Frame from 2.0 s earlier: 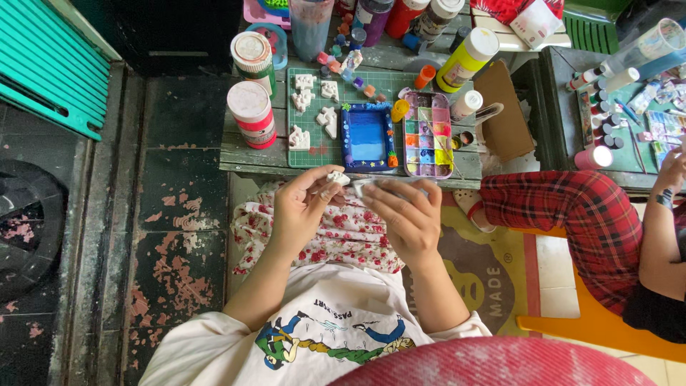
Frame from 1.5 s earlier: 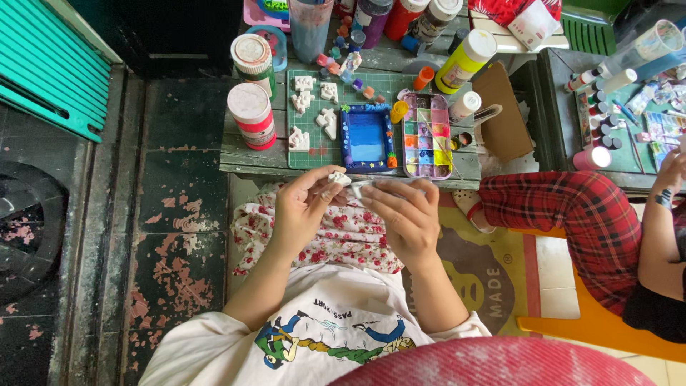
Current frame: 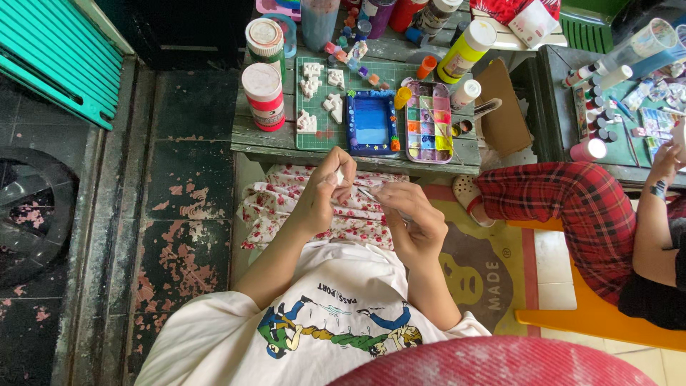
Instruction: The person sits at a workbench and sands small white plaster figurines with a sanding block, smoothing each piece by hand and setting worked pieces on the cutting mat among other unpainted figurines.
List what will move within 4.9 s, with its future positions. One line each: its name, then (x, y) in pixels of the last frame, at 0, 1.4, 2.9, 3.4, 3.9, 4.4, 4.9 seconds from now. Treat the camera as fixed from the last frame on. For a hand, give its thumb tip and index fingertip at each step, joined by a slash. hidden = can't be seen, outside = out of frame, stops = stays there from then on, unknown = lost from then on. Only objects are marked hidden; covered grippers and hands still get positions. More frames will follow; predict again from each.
small white plaster figurine: (338, 177) (357, 171) (359, 173) (356, 171) (357, 172) (346, 162) (345, 167)
gray sandpaper piece: (386, 203) (405, 195) (399, 176) (397, 174) (390, 180) (403, 177) (390, 191)
left hand: (337, 174)/(345, 179) (349, 178)/(353, 165) (346, 179)/(349, 171) (346, 176)/(346, 169) (344, 177)/(344, 169) (342, 171)/(341, 155) (343, 173)/(347, 166)
right hand: (384, 206)/(382, 199) (400, 196)/(401, 186) (393, 188)/(384, 179) (393, 186)/(380, 179) (385, 192)/(372, 183) (402, 177)/(397, 168) (391, 188)/(396, 173)

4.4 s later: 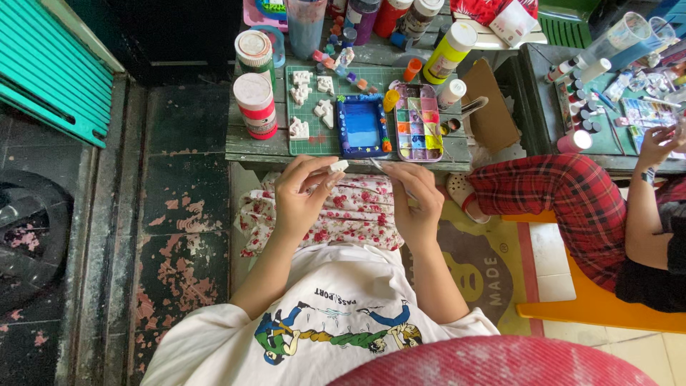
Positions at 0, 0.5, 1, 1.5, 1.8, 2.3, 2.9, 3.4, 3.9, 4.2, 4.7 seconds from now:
small white plaster figurine: (339, 166) (338, 172) (343, 182) (343, 183) (344, 183) (331, 178) (337, 186) (335, 181) (336, 179) (336, 180) (343, 183)
gray sandpaper piece: (396, 178) (384, 193) (380, 195) (386, 187) (390, 183) (389, 188) (373, 184) (377, 181) (402, 183) (404, 188) (399, 194)
left hand: (336, 176)/(334, 160) (336, 178)/(340, 170) (333, 193)/(342, 175) (333, 192)/(341, 174) (332, 193)/(341, 175) (330, 171)/(339, 176) (324, 179)/(347, 164) (331, 187)/(346, 164) (347, 181)/(342, 162) (351, 185)/(326, 144) (343, 190)/(346, 174)
right hand: (394, 178)/(389, 169) (385, 190)/(388, 175) (382, 200)/(375, 193) (374, 205)/(362, 193) (375, 206)/(364, 191) (388, 196)/(381, 191) (363, 203)/(353, 194) (361, 205)/(349, 193) (401, 185)/(396, 179) (403, 187)/(400, 182) (392, 196)/(393, 186)

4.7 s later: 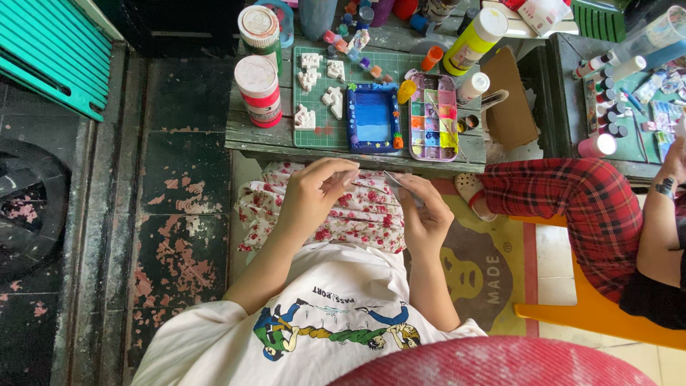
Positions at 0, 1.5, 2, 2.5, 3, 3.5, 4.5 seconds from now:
gray sandpaper piece: (407, 190) (369, 215) (361, 223) (364, 222) (386, 206) (381, 204) (387, 196)
right hand: (400, 191)/(402, 182) (372, 216)/(371, 210) (366, 222)/(368, 217) (374, 218)/(376, 208) (390, 196)/(398, 178) (381, 188)/(387, 171) (388, 182)/(395, 163)

